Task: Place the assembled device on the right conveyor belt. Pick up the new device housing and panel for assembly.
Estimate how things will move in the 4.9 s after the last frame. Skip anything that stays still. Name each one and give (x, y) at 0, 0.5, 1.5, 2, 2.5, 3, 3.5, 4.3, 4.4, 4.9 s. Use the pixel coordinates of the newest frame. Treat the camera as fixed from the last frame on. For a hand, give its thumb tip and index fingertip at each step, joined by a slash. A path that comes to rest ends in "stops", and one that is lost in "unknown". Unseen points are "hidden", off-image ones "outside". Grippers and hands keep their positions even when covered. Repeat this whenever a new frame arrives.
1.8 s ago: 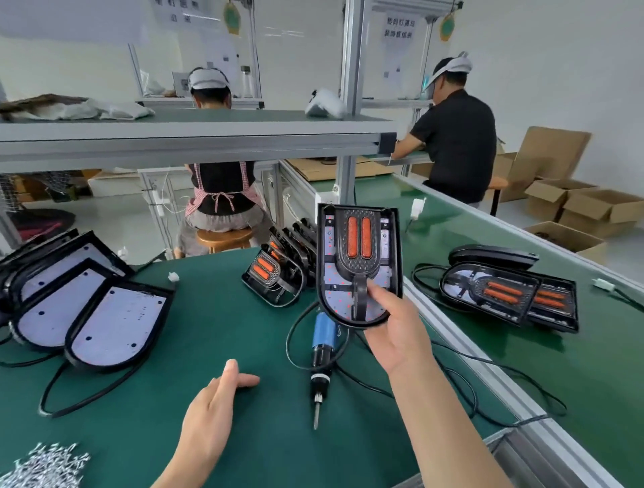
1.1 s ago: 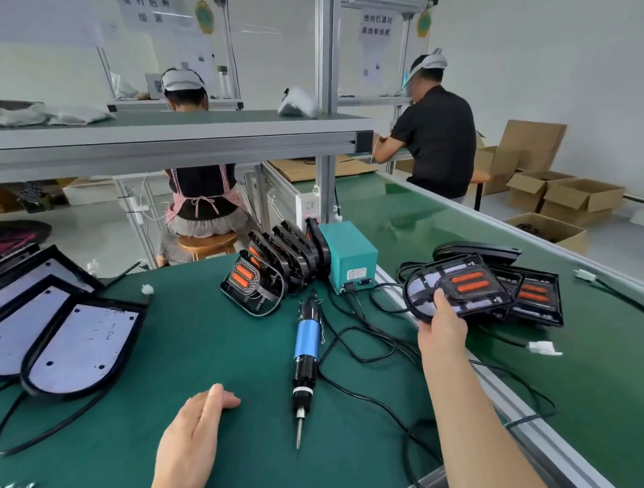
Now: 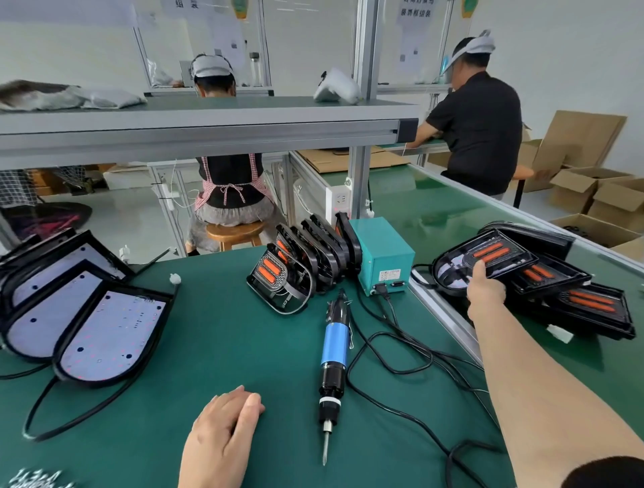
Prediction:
assembled black lamp with orange strips: (484, 261) (469, 260) (430, 280) stops
black cover frame with orange strips: (277, 280) (277, 280) (257, 282) (238, 326) (239, 325) (259, 316) (267, 317) (236, 317) (221, 317) (193, 345)
black housing with white panel and cord: (114, 333) (114, 333) (114, 333) (114, 333) (114, 333) (128, 337) (179, 360) (186, 358) (185, 359) (195, 358)
left hand: (255, 399)/(269, 417) (256, 396)/(264, 419) (243, 389)/(249, 419) (220, 413)/(217, 385) (122, 400)/(81, 362) (160, 378)/(144, 376) (176, 377)/(158, 376) (137, 367)/(152, 360) (136, 367)/(147, 351) (136, 369)/(149, 353)
right hand: (484, 260)/(480, 284) (451, 257)/(466, 265) (280, 312)/(276, 310) (246, 349)/(262, 328) (246, 348)/(265, 327) (262, 339)/(281, 323) (266, 336)/(290, 322) (252, 343)/(241, 337) (252, 347)/(245, 326) (233, 355)/(234, 348)

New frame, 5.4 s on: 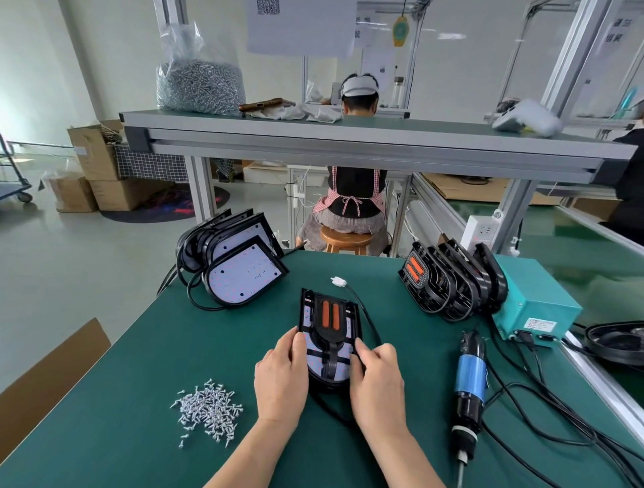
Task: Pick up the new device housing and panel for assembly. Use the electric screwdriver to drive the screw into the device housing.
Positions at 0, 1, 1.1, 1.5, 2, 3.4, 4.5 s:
black cover frame with orange strips: (330, 333) (343, 350) (343, 354) (357, 380) stops
black housing with white panel and cord: (330, 342) (342, 360) (342, 365) (357, 392) stops
blue and black electric screwdriver: (469, 390) (469, 390) (469, 390) (469, 390) (469, 390) (487, 373) (453, 356)
left hand: (294, 333)/(301, 325) (308, 360)/(314, 339) (306, 367)/(314, 347) (314, 390)/(315, 424) (316, 386)/(318, 375) (248, 395)/(244, 395) (322, 360)/(337, 353)
right hand: (354, 351)/(356, 335) (359, 385)/(367, 351) (360, 395)/(368, 359) (379, 421)/(376, 366) (387, 412)/(388, 363) (461, 350)/(466, 355) (462, 319)/(453, 328)

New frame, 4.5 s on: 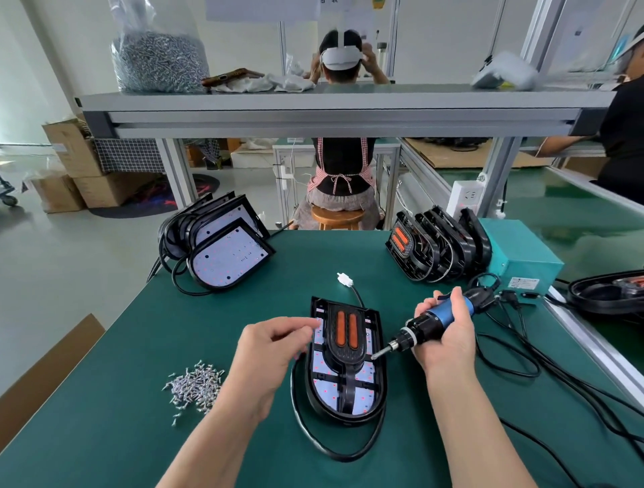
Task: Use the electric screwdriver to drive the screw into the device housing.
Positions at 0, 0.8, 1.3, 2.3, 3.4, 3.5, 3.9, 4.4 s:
blue and black electric screwdriver: (439, 319) (466, 320) (464, 321) (461, 320) (455, 314) (454, 310) (463, 249) (422, 226)
small silver screw: (320, 321) (392, 333) (390, 333) (390, 332) (377, 353) (377, 352) (389, 325) (374, 315)
left hand: (307, 332)/(321, 324) (379, 335)/(386, 330) (380, 336)/(384, 330) (378, 331)/(386, 336) (339, 316)/(317, 331) (336, 322)/(323, 332) (329, 330)/(312, 290) (333, 331)/(338, 310)
right hand: (446, 283)/(438, 292) (481, 289)/(469, 296) (478, 289)/(466, 297) (475, 290)/(466, 300) (464, 281)/(452, 290) (467, 276)/(454, 285) (455, 217)/(456, 224) (402, 207)/(412, 213)

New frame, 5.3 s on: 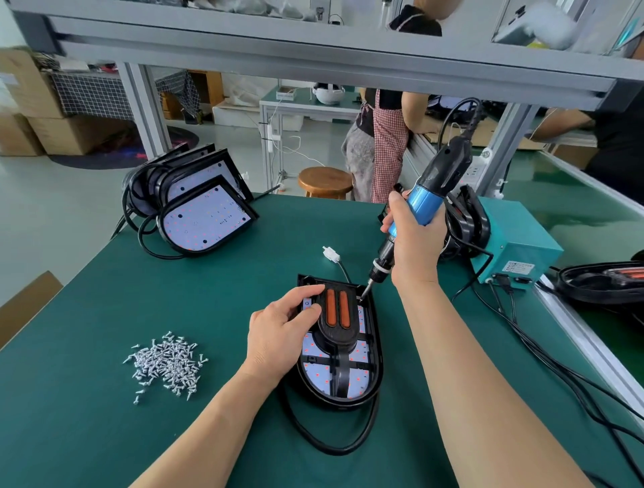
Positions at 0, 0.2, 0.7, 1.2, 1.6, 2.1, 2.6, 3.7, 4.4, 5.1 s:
blue and black electric screwdriver: (419, 206) (420, 209) (403, 206) (450, 208) (478, 309) (467, 321) (464, 322) (478, 309) (483, 315) (475, 315)
small silver screw: hidden hidden hidden hidden hidden hidden hidden (338, 351) (360, 360) (359, 364)
left hand: (317, 306)/(326, 285) (316, 305)/(327, 285) (317, 305)/(328, 285) (316, 307)/(325, 289) (315, 306)/(324, 280) (306, 299)/(292, 270) (203, 336)/(210, 343) (332, 358)/(337, 355) (355, 366)/(359, 360) (346, 366)/(372, 335)
right hand: (394, 194)/(407, 198) (396, 196)/(409, 201) (373, 201)/(386, 197) (430, 188)/(432, 184) (494, 270)/(473, 277) (487, 288)/(456, 291) (484, 286)/(456, 288) (501, 265)/(484, 277) (500, 265)/(491, 280) (492, 270)/(480, 285)

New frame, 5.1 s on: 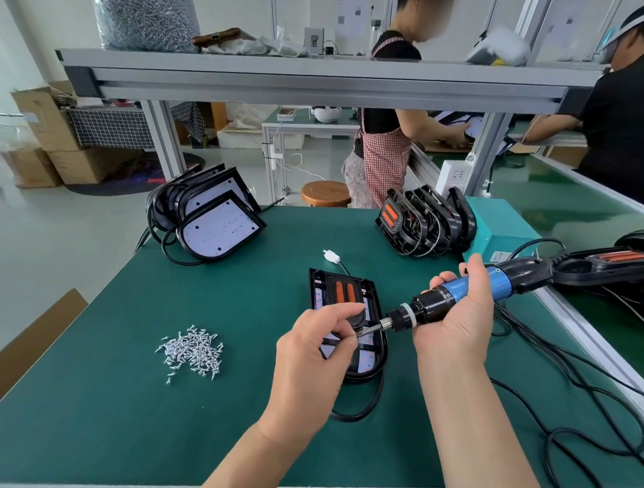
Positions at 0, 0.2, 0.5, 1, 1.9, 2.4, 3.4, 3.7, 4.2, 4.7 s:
blue and black electric screwdriver: (456, 292) (456, 293) (461, 292) (473, 262) (419, 246) (419, 247) (454, 250) (450, 296) (437, 301) (436, 303)
small silver screw: (357, 334) (358, 336) (367, 330) (376, 333) (369, 338) (369, 338) hidden hidden hidden hidden
left hand: (347, 339)/(366, 307) (348, 339)/(366, 300) (358, 329)/(346, 293) (334, 293)/(309, 282) (334, 302)/(317, 284) (336, 298)/(315, 280) (334, 301)/(318, 282) (334, 300)/(318, 281) (311, 297)/(303, 296) (212, 328)/(214, 325)
right hand: (467, 252)/(459, 266) (467, 255)/(460, 269) (471, 252)/(465, 266) (463, 232)/(468, 238) (397, 230)/(403, 229) (390, 238)/(405, 235) (431, 230)/(439, 225) (454, 261)/(445, 270) (454, 270)/(428, 277) (453, 269)/(428, 278)

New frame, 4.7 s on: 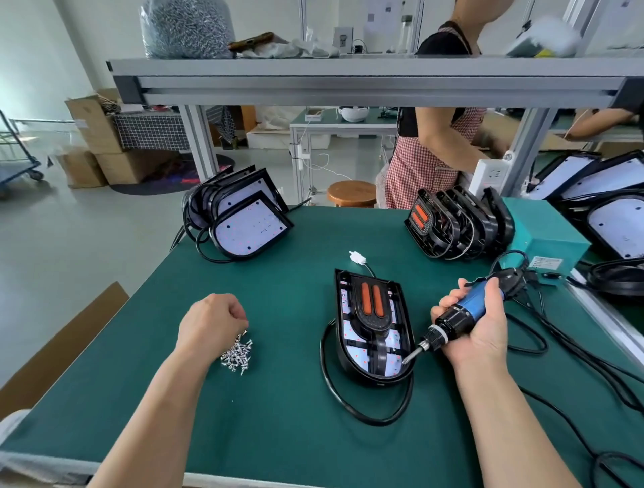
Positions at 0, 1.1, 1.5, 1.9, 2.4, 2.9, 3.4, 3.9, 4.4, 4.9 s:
blue and black electric screwdriver: (469, 309) (480, 310) (484, 310) (483, 311) (480, 311) (478, 312) (481, 297) (431, 239) (406, 239) (400, 241)
small silver screw: hidden (410, 335) (414, 333) (413, 334) (410, 336) (402, 341) (402, 357) (359, 335) (351, 336) (350, 336)
left hand: (241, 324)/(243, 322) (395, 335)/(409, 338) (404, 334)/(415, 317) (406, 334)/(416, 317) (401, 330)/(415, 311) (416, 348)/(412, 307) (363, 299)/(343, 286) (357, 300)/(344, 280) stops
right hand: (488, 274)/(460, 283) (512, 279)/(481, 283) (517, 281)/(486, 287) (515, 281)/(485, 287) (508, 278)/(482, 286) (506, 279)/(479, 287) (498, 264)/(476, 272) (427, 209)/(419, 217) (391, 213)/(393, 222) (381, 218)/(383, 224)

